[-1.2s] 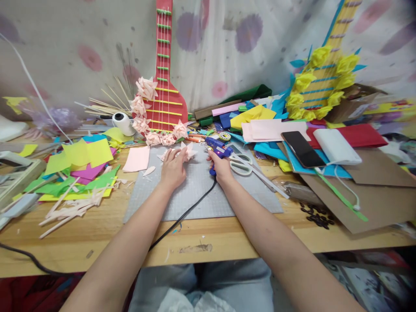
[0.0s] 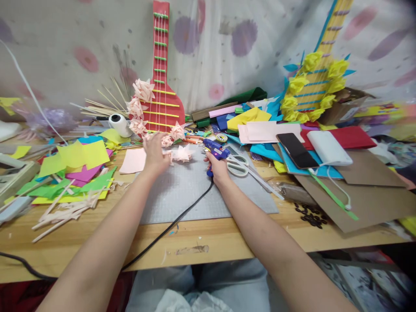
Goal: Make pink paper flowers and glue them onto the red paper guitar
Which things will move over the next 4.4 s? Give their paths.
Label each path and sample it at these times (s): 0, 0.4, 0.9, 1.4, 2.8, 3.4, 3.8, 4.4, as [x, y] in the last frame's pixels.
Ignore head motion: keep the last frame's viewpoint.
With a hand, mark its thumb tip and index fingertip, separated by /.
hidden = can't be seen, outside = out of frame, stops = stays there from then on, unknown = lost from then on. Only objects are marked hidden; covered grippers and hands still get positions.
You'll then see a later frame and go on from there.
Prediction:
blue hot glue gun: [216, 151] [215, 152] [215, 151] [215, 151] [206, 154] [190, 165] stops
small pink paper petal: hidden hidden hidden [141, 172] [141, 159] [154, 165] stops
left hand: [165, 155]/[168, 134] [147, 167]/[142, 168] [148, 170]/[146, 171] [147, 173]/[147, 171] [152, 163]/[146, 156] [165, 168]/[156, 162] stops
right hand: [206, 152]/[207, 157] [206, 153]/[206, 159] [205, 153]/[206, 158] [206, 153]/[206, 158] [193, 159]/[195, 161] [184, 173]/[184, 171] stops

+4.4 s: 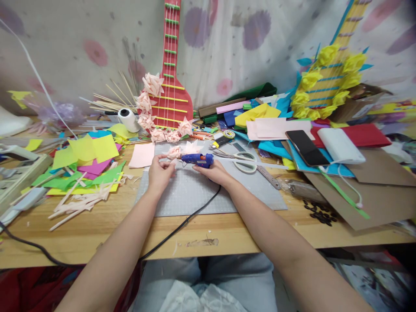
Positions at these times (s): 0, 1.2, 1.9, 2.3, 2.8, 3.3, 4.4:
blue hot glue gun: [199, 159] [199, 159] [199, 160] [197, 161] [210, 151] [223, 145] [224, 144]
small pink paper petal: [166, 160] [167, 160] [166, 160] [166, 159] [166, 160] [168, 151] hidden
left hand: [176, 163]/[167, 157] [177, 163]/[167, 157] [175, 163]/[165, 157] [175, 163]/[165, 157] [175, 163]/[166, 157] [178, 156]/[169, 147] [188, 151]/[191, 141]
right hand: [193, 167]/[193, 167] [193, 167]/[193, 168] [192, 168]/[192, 165] [192, 170]/[191, 166] [201, 158]/[201, 162] [216, 144]/[215, 151] [215, 145]/[214, 151]

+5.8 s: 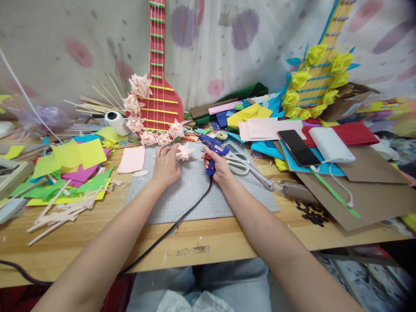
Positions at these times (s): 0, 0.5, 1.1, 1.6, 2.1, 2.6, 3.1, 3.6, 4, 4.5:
small pink paper petal: [140, 173] [140, 173] [139, 173] [139, 172] [138, 172] [137, 171] [149, 162] [153, 166] [150, 165] [141, 167]
left hand: [175, 166]/[181, 144] [177, 167]/[181, 144] [144, 173]/[141, 172] [149, 170]/[148, 172] [143, 172]/[144, 174] [146, 168]/[144, 171] [145, 162]/[144, 163] [158, 169]/[152, 162] [153, 167]/[147, 164] [146, 164]/[138, 165]

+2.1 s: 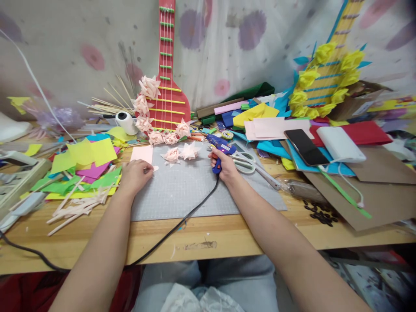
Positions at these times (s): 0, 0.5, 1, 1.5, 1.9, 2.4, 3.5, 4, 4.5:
blue hot glue gun: [222, 146] [222, 147] [221, 146] [220, 146] [221, 146] [220, 147] [207, 148] [209, 149] [212, 148]
small pink paper petal: [147, 169] [146, 168] [158, 159] [161, 164] [158, 162] [149, 164] [181, 158] [184, 158] [185, 160]
left hand: [151, 169]/[152, 171] [153, 166]/[152, 168] [153, 160]/[152, 161] [165, 167]/[159, 160] [161, 165]/[155, 162] [154, 162]/[146, 163] [187, 159]/[179, 148] [185, 157]/[178, 153] [191, 161]/[184, 165]
right hand: [212, 146]/[213, 153] [212, 147]/[213, 153] [212, 146]/[213, 153] [211, 147]/[212, 153] [211, 147]/[212, 153] [211, 147]/[212, 154] [193, 164]/[196, 158] [193, 162]/[198, 157] [195, 158]/[199, 156]

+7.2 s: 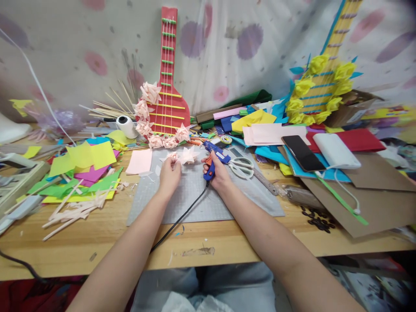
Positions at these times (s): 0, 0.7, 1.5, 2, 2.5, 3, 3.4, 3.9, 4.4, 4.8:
blue hot glue gun: [216, 155] [219, 153] [219, 150] [221, 150] [221, 149] [217, 150] [225, 148] stops
pointed pink paper flower: [188, 156] [188, 156] [188, 156] [188, 156] [188, 156] [190, 155] [194, 155] [191, 157] [195, 159] [197, 160]
small pink paper petal: [174, 160] [171, 156] [180, 145] hidden hidden hidden hidden hidden hidden hidden
left hand: [179, 162]/[178, 163] [175, 154]/[176, 154] [181, 145]/[181, 145] [178, 154]/[180, 146] [180, 154]/[183, 148] [186, 155]/[180, 149] [200, 155]/[193, 148] [192, 146]/[188, 140] [182, 153]/[178, 147] [197, 161]/[199, 163]
right hand: [211, 148]/[208, 159] [213, 147]/[211, 158] [212, 148]/[210, 155] [214, 148]/[211, 155] [213, 148]/[211, 155] [208, 150]/[209, 154] [215, 147]/[216, 151] stops

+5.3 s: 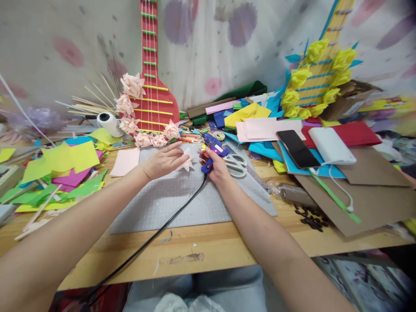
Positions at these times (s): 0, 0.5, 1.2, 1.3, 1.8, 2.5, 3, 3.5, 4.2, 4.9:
left hand: [183, 161]/[188, 161] [172, 170]/[186, 159] [171, 169]/[188, 148] [171, 168]/[187, 146] [169, 165]/[183, 142] [170, 160]/[164, 135] [183, 165]/[170, 142] [140, 166]/[139, 161] [144, 174]/[148, 170] [143, 166]/[144, 168]

